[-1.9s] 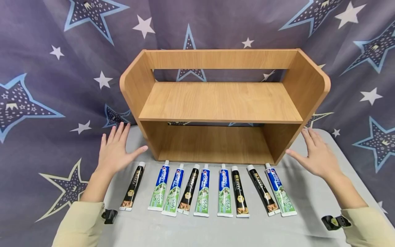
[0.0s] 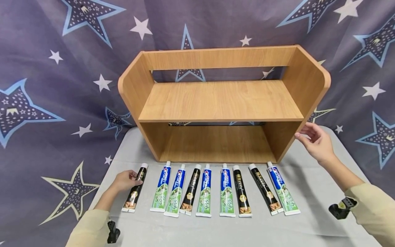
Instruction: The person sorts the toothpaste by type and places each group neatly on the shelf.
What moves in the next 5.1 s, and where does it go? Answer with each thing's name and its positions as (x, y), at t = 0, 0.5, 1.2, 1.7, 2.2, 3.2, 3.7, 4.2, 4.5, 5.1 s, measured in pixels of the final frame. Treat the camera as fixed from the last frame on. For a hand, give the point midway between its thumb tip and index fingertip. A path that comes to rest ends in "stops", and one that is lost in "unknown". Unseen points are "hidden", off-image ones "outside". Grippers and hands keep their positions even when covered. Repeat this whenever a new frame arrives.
black toothpaste tube: (135, 189) (137, 189) (142, 184) (150, 178) (157, 175) (156, 168) (153, 158) (155, 141) (159, 127) (164, 103)
left hand: (136, 179) (138, 181) (142, 175) (150, 171) (158, 167) (157, 158) (154, 148) (157, 132) (161, 120) (161, 99)

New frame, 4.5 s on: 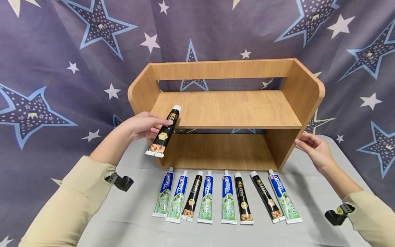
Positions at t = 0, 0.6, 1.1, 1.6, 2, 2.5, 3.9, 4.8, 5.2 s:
black toothpaste tube: (165, 132) (170, 110) (171, 106) stops
left hand: (166, 125) (167, 105) (168, 102) (170, 103) (167, 102) (168, 102) (159, 165) (165, 183) (165, 185)

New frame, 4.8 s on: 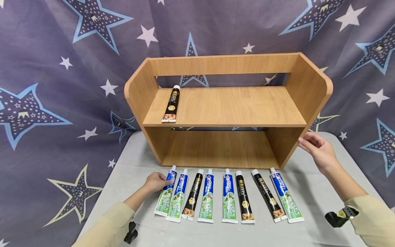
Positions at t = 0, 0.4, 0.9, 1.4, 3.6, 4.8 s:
blue and green toothpaste tube: (166, 193) (166, 192) (165, 193) (167, 188) (182, 147) (182, 148)
left hand: (165, 182) (164, 184) (164, 185) (166, 178) (178, 142) (177, 146)

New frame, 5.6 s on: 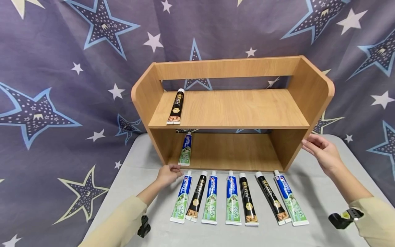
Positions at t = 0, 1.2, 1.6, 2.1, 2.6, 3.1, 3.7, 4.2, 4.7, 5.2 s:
blue and green toothpaste tube: (182, 198) (184, 198) (185, 194) (189, 183) (195, 169) (200, 155) (204, 150) stops
left hand: (178, 171) (182, 192) (184, 188) (187, 177) (192, 165) (196, 151) (199, 143) (200, 148) stops

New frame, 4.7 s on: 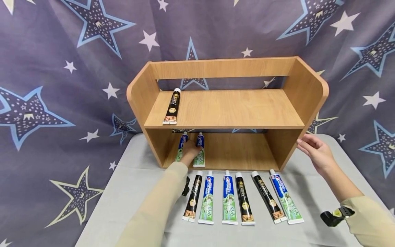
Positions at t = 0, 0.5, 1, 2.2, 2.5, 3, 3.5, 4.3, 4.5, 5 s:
black toothpaste tube: (194, 197) (194, 197) (194, 197) (194, 197) (194, 197) (194, 197) (194, 195) (193, 182) (193, 177) (193, 169)
left hand: (195, 148) (195, 149) (194, 149) (189, 187) (192, 189) (192, 190) (192, 186) (191, 174) (190, 169) (190, 161)

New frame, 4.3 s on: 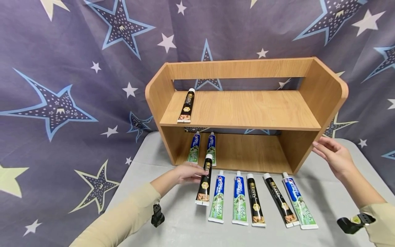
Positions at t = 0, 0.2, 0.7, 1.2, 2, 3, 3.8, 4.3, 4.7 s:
black toothpaste tube: (205, 180) (204, 176) (205, 167) (209, 163) (212, 129) (212, 104) (210, 107) stops
left hand: (203, 172) (202, 168) (202, 159) (207, 154) (210, 120) (205, 96) (204, 102) (202, 103) (198, 110)

